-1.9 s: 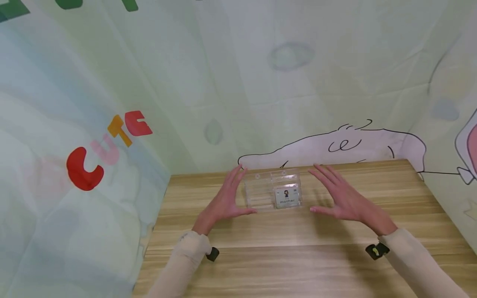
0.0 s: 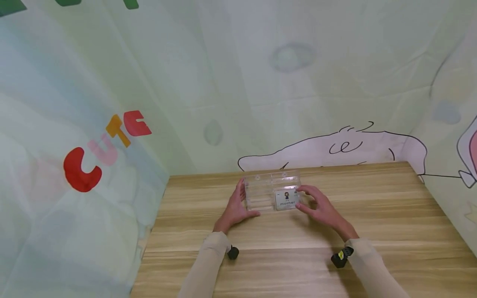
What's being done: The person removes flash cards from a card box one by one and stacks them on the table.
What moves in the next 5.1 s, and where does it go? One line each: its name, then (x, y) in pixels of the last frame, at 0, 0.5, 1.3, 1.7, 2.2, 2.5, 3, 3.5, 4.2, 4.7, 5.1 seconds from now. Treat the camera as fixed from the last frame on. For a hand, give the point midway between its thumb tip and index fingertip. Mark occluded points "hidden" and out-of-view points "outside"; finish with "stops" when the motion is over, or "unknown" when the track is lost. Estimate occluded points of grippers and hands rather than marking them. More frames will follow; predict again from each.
pale blue mother flash card: (287, 199) (287, 199) (287, 200) (288, 201) (288, 201) (289, 198) (301, 200) (313, 219) (312, 222) stops
right hand: (286, 197) (287, 197) (288, 197) (286, 198) (284, 199) (286, 196) (297, 193) (306, 208) (303, 215) (302, 214) (300, 203)

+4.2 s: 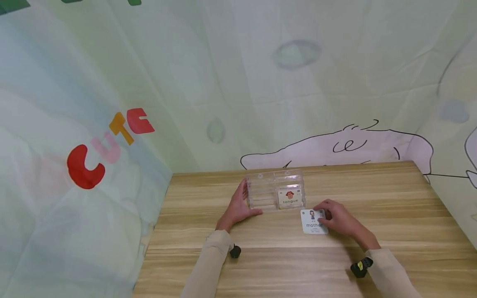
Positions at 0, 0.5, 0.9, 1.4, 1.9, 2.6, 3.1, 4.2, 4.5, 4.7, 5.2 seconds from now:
cream tongue flash card: (290, 198) (290, 198) (290, 198) (290, 198) (290, 198) (290, 199) (291, 200) (296, 195) (303, 201) (305, 205) (314, 215)
right hand: (305, 214) (305, 213) (303, 202) (291, 196) (289, 196) (290, 196) (287, 196) (293, 193) (297, 197) (299, 200) (306, 206)

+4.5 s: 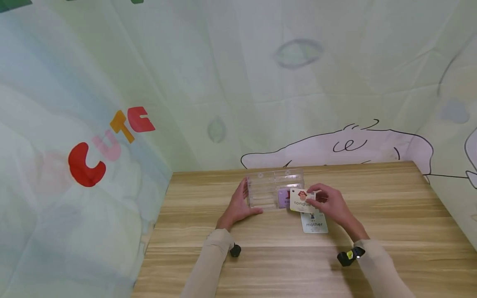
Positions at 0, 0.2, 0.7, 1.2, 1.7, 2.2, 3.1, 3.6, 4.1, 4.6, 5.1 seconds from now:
cream tongue flash card: (303, 200) (305, 205) (313, 214) (314, 219) stops
right hand: (296, 196) (299, 199) (305, 206) (306, 210) (305, 211) (305, 212) (305, 212) (305, 201) (294, 197) stops

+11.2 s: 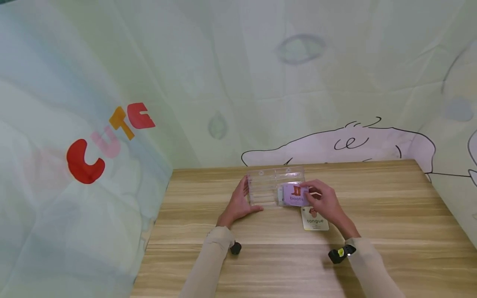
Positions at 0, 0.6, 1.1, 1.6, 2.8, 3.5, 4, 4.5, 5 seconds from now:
purple boots flash card: hidden (309, 208) (315, 215) stops

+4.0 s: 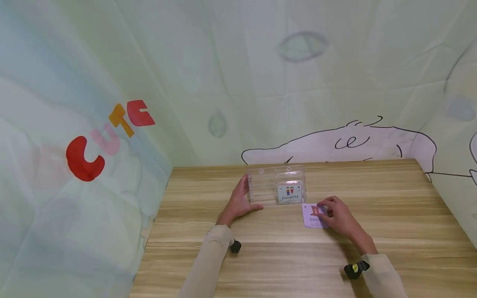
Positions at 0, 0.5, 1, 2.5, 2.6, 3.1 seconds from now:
right hand: (307, 210) (307, 204) (299, 194) (290, 191) stops

